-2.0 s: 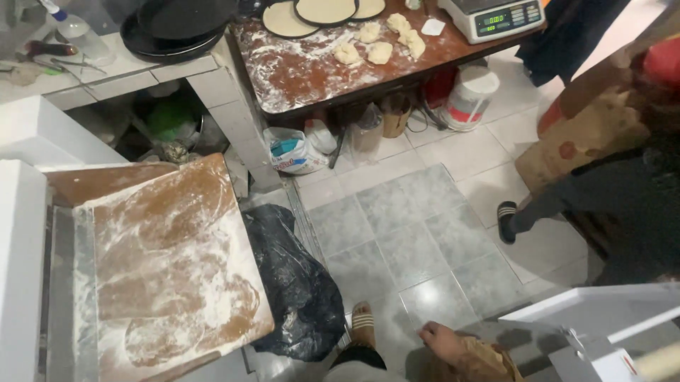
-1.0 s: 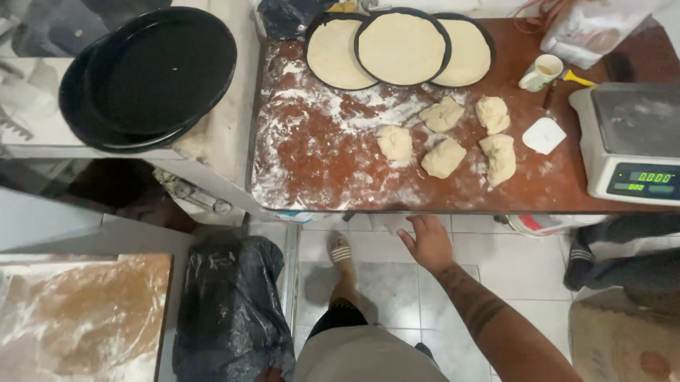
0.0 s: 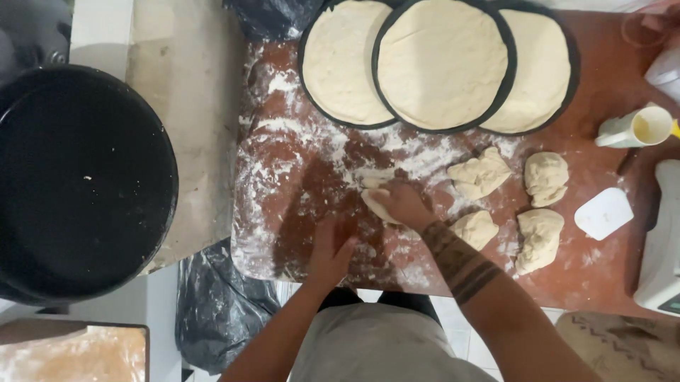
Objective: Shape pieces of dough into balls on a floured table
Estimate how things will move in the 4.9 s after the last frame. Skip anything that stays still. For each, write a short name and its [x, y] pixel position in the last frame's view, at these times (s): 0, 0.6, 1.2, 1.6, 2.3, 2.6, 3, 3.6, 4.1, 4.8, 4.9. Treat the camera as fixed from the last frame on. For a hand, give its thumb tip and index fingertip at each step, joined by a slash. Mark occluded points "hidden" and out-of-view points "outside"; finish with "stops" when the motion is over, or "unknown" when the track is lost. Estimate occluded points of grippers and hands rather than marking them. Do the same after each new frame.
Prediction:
piece of pale dough: [385, 203] [394, 203] [362, 215] [362, 232] [367, 221] [403, 235] [387, 210] [379, 219] [380, 219] [369, 240] [360, 248]
left hand: [351, 241]/[338, 219] [375, 199]/[347, 185] [347, 195]/[359, 200] [360, 215]/[354, 211] [359, 198]/[372, 207] [378, 206]/[378, 207] [373, 202]/[376, 209] [359, 194]/[364, 194] [371, 197]/[372, 206] [341, 204]/[345, 200] [347, 198]/[346, 209]
right hand: [372, 195]/[377, 195] [388, 204]/[398, 193] [367, 204]/[369, 193] [370, 208]/[365, 194] [376, 208]/[374, 196] [393, 230]/[403, 225] [377, 207]/[389, 197] [369, 222]/[375, 211] [377, 205]/[385, 203] [358, 232]/[366, 233] [350, 239]/[356, 235]

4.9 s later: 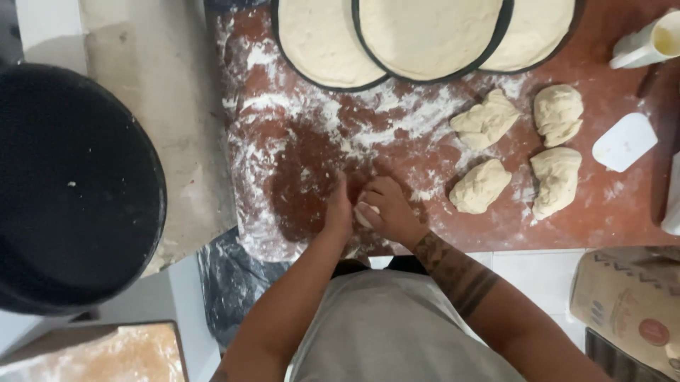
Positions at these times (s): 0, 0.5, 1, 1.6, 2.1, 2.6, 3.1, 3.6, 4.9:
piece of pale dough: [367, 211] [362, 195] [364, 200] [352, 194] [357, 196] [359, 207] [350, 199] [358, 201] [359, 207]
left hand: [345, 160]/[346, 173] [344, 176]/[376, 187] [329, 170]/[362, 168] [328, 174]/[353, 188] [338, 170]/[353, 164] [315, 178]/[343, 168] [330, 171]/[353, 170] [350, 170]/[356, 176] [331, 174]/[345, 175]
right hand: [354, 202]/[361, 198] [356, 196]/[365, 193] [360, 180]/[371, 182] [341, 196]/[355, 182] [360, 182]/[370, 179] [346, 189]/[360, 193] [344, 194]/[357, 185] [356, 188]/[368, 184] [355, 197]/[370, 199]

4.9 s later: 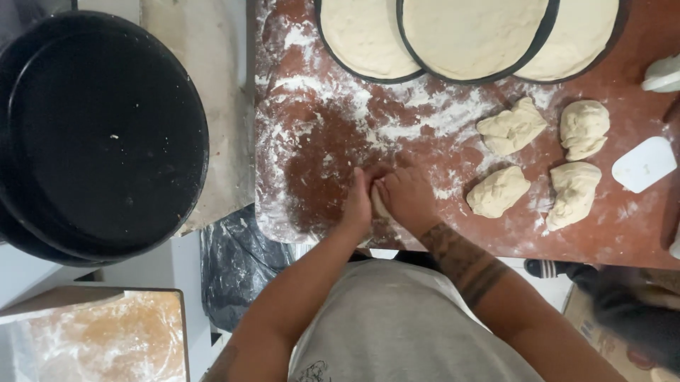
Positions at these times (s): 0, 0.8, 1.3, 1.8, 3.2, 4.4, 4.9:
piece of pale dough: [380, 199] [381, 118] [320, 171] [299, 174] stops
piece of pale dough: [497, 191] [497, 191] [497, 185] [396, 202] [402, 188] [432, 212] [412, 170]
left hand: [360, 163]/[369, 167] [402, 113]/[384, 91] [329, 162]/[309, 157] [349, 180]/[339, 164] [393, 178]/[392, 165] [392, 162]/[393, 164] [394, 168]/[394, 155]
right hand: [375, 190]/[390, 193] [452, 221]/[455, 217] [483, 195]/[503, 172] [400, 216]/[400, 187] [421, 174]/[433, 165] [434, 186]/[428, 184] [424, 186]/[423, 168]

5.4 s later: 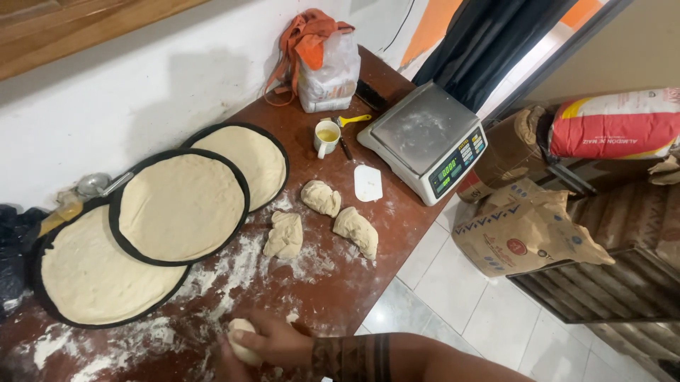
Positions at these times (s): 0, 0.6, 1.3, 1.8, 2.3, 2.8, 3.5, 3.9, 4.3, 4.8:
piece of pale dough: [244, 342] [245, 347] [246, 371] [241, 368] outside outside [248, 366] [244, 375] outside [238, 364]
right hand: [238, 332]/[231, 323] [229, 336]/[228, 335] [246, 374]/[244, 350] [246, 351]/[257, 337] [237, 380]/[247, 366] [233, 364]/[243, 357] [254, 351]/[260, 333] [252, 357]/[257, 340] [257, 352]/[269, 344] [244, 348]/[257, 329]

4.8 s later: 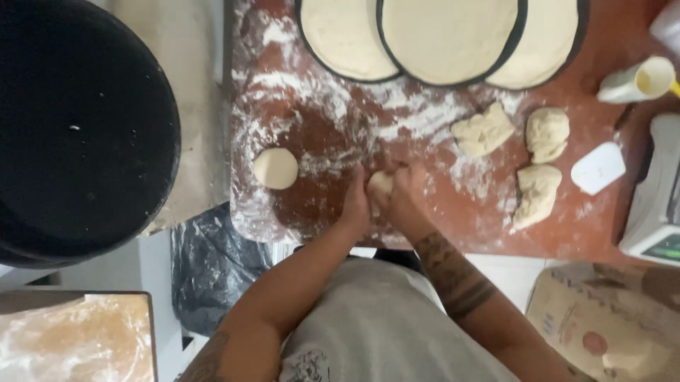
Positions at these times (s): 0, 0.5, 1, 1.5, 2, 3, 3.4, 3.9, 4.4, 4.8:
piece of pale dough: [380, 188] [373, 207] [341, 153] [344, 177] [308, 135] stops
piece of pale dough: [482, 132] [482, 132] [482, 132] [491, 137] [421, 143] [408, 180] [410, 182] [394, 203] [399, 171] [388, 178]
left hand: [366, 171]/[375, 175] [358, 175]/[378, 186] [364, 147]/[354, 139] [365, 177]/[352, 164] [327, 136]/[316, 114] [396, 155]/[390, 160] [400, 158]/[397, 170] [385, 171]/[380, 184] [376, 160]/[377, 167] [377, 151]/[382, 168]
right hand: [381, 180]/[399, 178] [369, 187]/[381, 198] [442, 184]/[443, 178] [494, 135]/[517, 136] [407, 142]/[412, 126] [439, 168]/[420, 161] [420, 173]/[419, 152] [386, 189]/[392, 187] [383, 171]/[391, 162] [414, 149]/[392, 163]

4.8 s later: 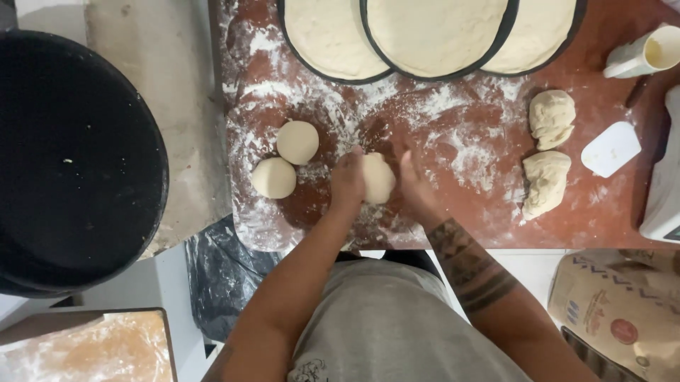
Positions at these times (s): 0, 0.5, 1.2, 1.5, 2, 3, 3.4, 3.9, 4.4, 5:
piece of pale dough: [376, 178] [381, 188] [354, 180] [357, 201] [341, 167] [347, 182] [354, 191] [362, 200] [355, 192] [367, 202]
left hand: [364, 151]/[373, 166] [377, 163]/[381, 173] [336, 155]/[354, 165] [345, 170]/[343, 173] [329, 148]/[325, 139] [310, 160]/[343, 147] [336, 164]/[352, 168] [329, 172]/[355, 163] stops
right hand: [402, 145]/[384, 160] [373, 155]/[381, 157] [367, 161]/[368, 150] [358, 194]/[364, 189] [344, 163]/[347, 158] [336, 181]/[346, 160] [346, 180]/[358, 173] [355, 182]/[363, 182] [350, 188]/[364, 187] [358, 180]/[369, 187]

